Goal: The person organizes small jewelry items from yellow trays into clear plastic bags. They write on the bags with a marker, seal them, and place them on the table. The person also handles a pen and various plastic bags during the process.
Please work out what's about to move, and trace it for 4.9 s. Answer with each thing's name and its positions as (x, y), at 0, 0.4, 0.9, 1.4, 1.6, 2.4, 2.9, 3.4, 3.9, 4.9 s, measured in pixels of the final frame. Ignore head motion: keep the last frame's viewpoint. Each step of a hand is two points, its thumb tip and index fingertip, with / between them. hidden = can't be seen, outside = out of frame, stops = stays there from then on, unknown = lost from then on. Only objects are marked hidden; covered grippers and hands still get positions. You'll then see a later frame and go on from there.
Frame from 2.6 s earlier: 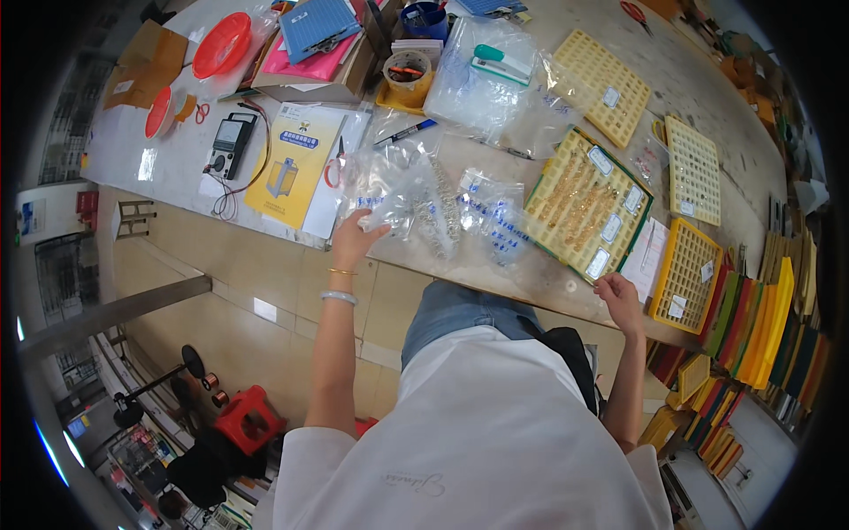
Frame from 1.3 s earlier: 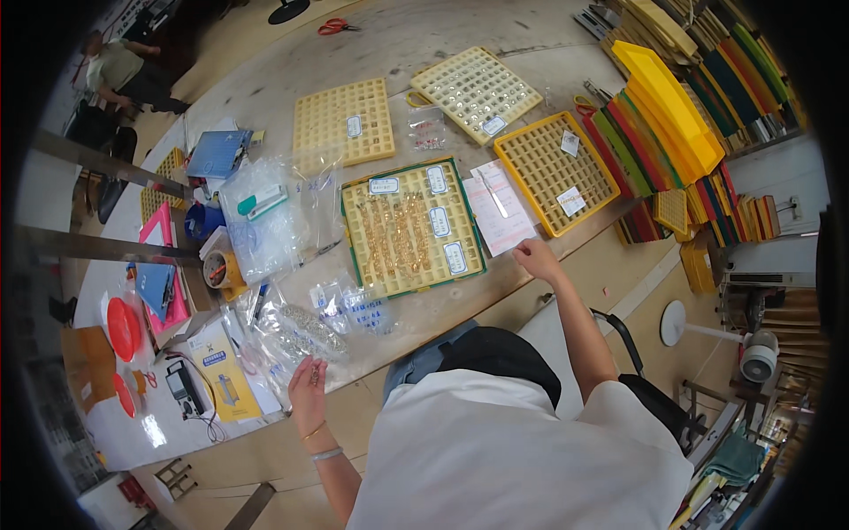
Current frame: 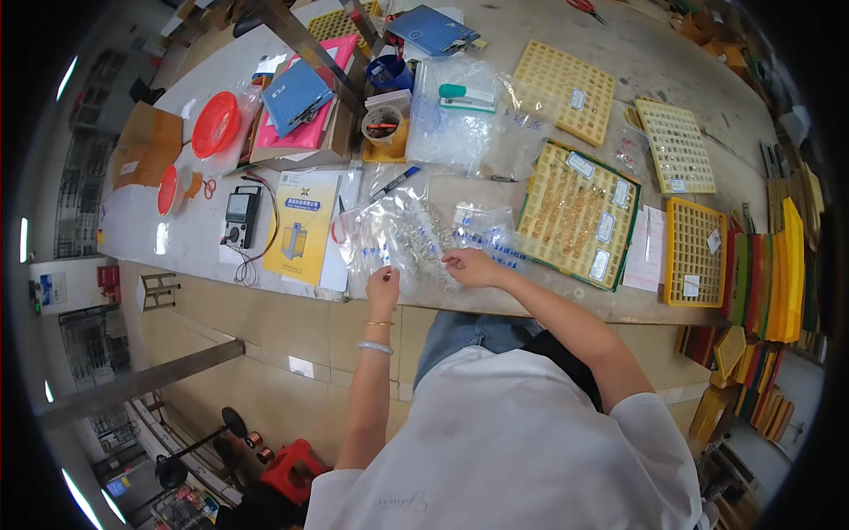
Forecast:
clear plastic bag of silver jewelry: (424, 238) (432, 237) (439, 244) (438, 250) (435, 247) (432, 248) (434, 246) (427, 243) (427, 240) (435, 246)
large clear plastic bag with blue writing: (377, 242) (389, 241) (401, 238) (396, 242) (393, 244) stops
left hand: (398, 268)/(393, 266) (387, 270)/(390, 272) (425, 267)/(427, 272) (432, 279)/(434, 282) (426, 283)/(428, 286) (428, 280)/(426, 287) (431, 277)/(424, 290) (443, 288)/(429, 285) (445, 286)/(427, 270) (439, 290)/(425, 275)
right hand: (448, 271)/(445, 259) (489, 267)/(485, 263) (452, 265)/(452, 255) (459, 278)/(461, 276) (453, 278)/(450, 277) (453, 266)/(452, 268) (445, 280)/(453, 282) (441, 278)/(449, 278) (438, 278)/(446, 281) (443, 271)/(445, 278)

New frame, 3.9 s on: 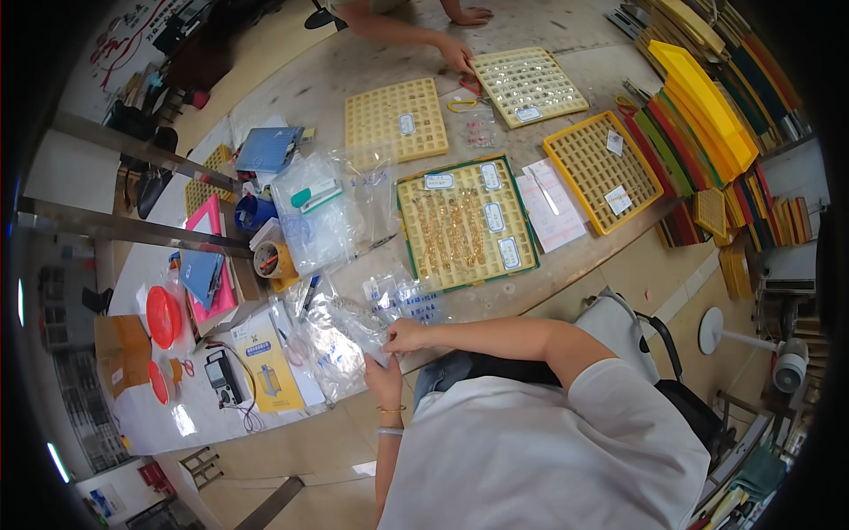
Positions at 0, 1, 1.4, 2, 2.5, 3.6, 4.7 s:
clear plastic bag of silver jewelry: (359, 327) (370, 327) (361, 324) (371, 324) (365, 330) (380, 331) (380, 327)
left hand: (395, 355)/(374, 350) (393, 360)/(376, 355) (382, 350)/(378, 353) (379, 353)/(380, 359) (373, 353)/(374, 350) (383, 355)/(388, 351) (393, 351)/(397, 353)
right hand: (383, 353)/(393, 350) (385, 345)/(392, 348) (388, 340)/(394, 346) (390, 340)/(394, 344) (383, 338)/(389, 344) (394, 344)/(399, 346) (396, 339)/(400, 340)

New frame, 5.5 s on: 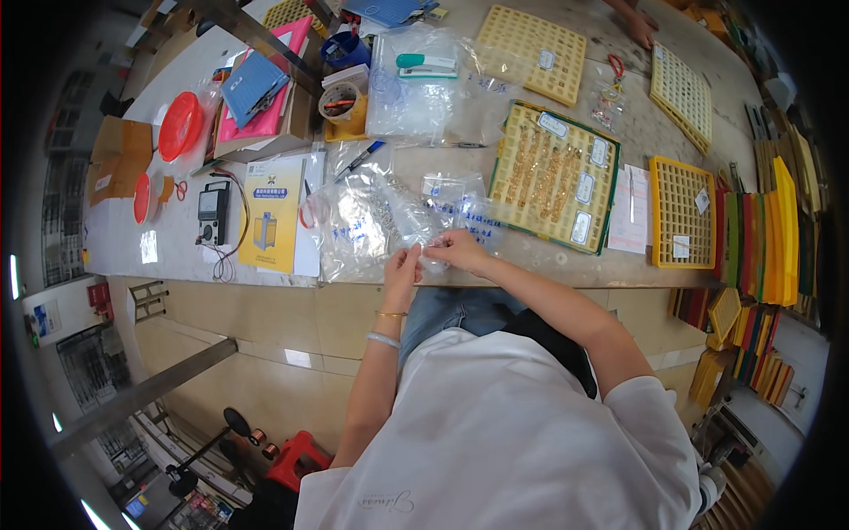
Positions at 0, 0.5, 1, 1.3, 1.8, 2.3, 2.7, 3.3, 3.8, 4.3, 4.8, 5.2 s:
left hand: (418, 250)/(419, 259) (396, 268)/(403, 263) (406, 285)/(415, 281) (416, 290)/(425, 287) (459, 283)/(470, 277) (504, 271)/(512, 270) (504, 274)/(511, 273) (496, 261)/(504, 258) (495, 261)/(502, 258) (496, 257)/(503, 255) (498, 259)/(499, 256) (499, 268)/(504, 267)
right hand: (426, 252)/(430, 253) (435, 237)/(437, 245) (376, 246)/(373, 240) (423, 250)/(419, 251) (580, 259)/(573, 259) (624, 222)/(629, 221) (616, 206)/(622, 211) (617, 205)/(624, 211) (625, 217)/(628, 221) (623, 217)/(629, 217) (628, 209)/(624, 206) (621, 245)/(618, 245)

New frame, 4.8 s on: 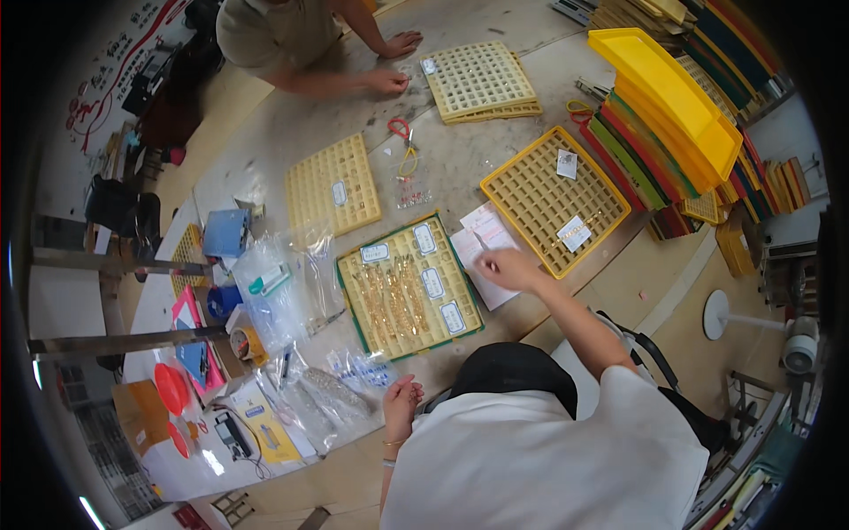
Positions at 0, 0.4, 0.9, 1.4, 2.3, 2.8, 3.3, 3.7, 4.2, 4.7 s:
yellow grid tray with orange-yellow rim and two labels: (556, 200) (556, 200) (556, 200) (556, 200) (555, 199) (559, 198) (464, 237) (352, 357) (329, 399) (302, 397)
left hand: (410, 384)/(413, 379) (416, 389)/(422, 383) (413, 400)/(417, 391) (408, 396)/(412, 386) (412, 393)/(414, 385) (416, 394)/(419, 387) (407, 382)/(416, 372) (381, 415)/(388, 421) (366, 443)/(374, 448) (335, 443)/(340, 436)
right hand: (485, 263)/(483, 259) (511, 289)/(512, 288) (492, 292)/(491, 289) (499, 268)/(500, 257) (582, 248)/(585, 257) (601, 233)/(593, 244) (544, 261)/(537, 269) (414, 342)/(425, 347) (475, 294)/(490, 302) (492, 294)/(501, 295)

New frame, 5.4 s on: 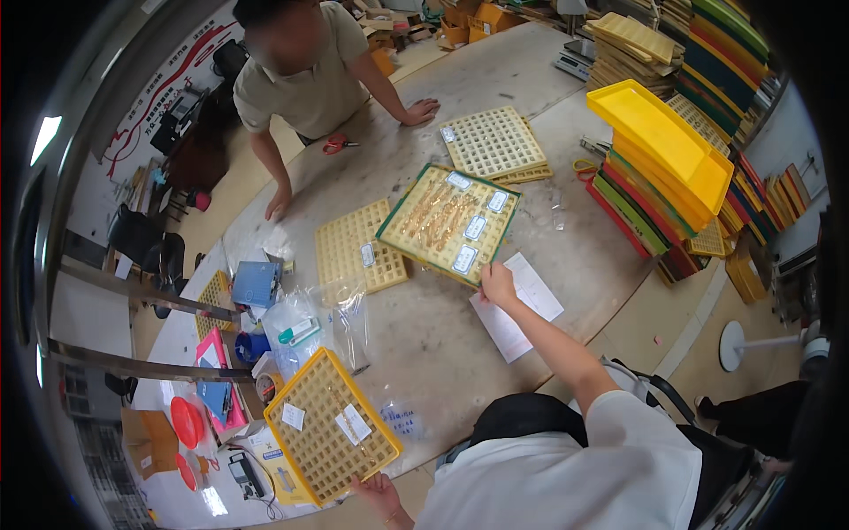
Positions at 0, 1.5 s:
yellow grid tray with orange-yellow rim and two labels: (332, 427) (385, 428)
green-rimmed grid tray of gold jewelry: (448, 223) (371, 179)
left hand: (350, 475)/(360, 473) (406, 480)/(414, 489)
right hand: (485, 266)/(486, 279) (482, 383)/(480, 388)

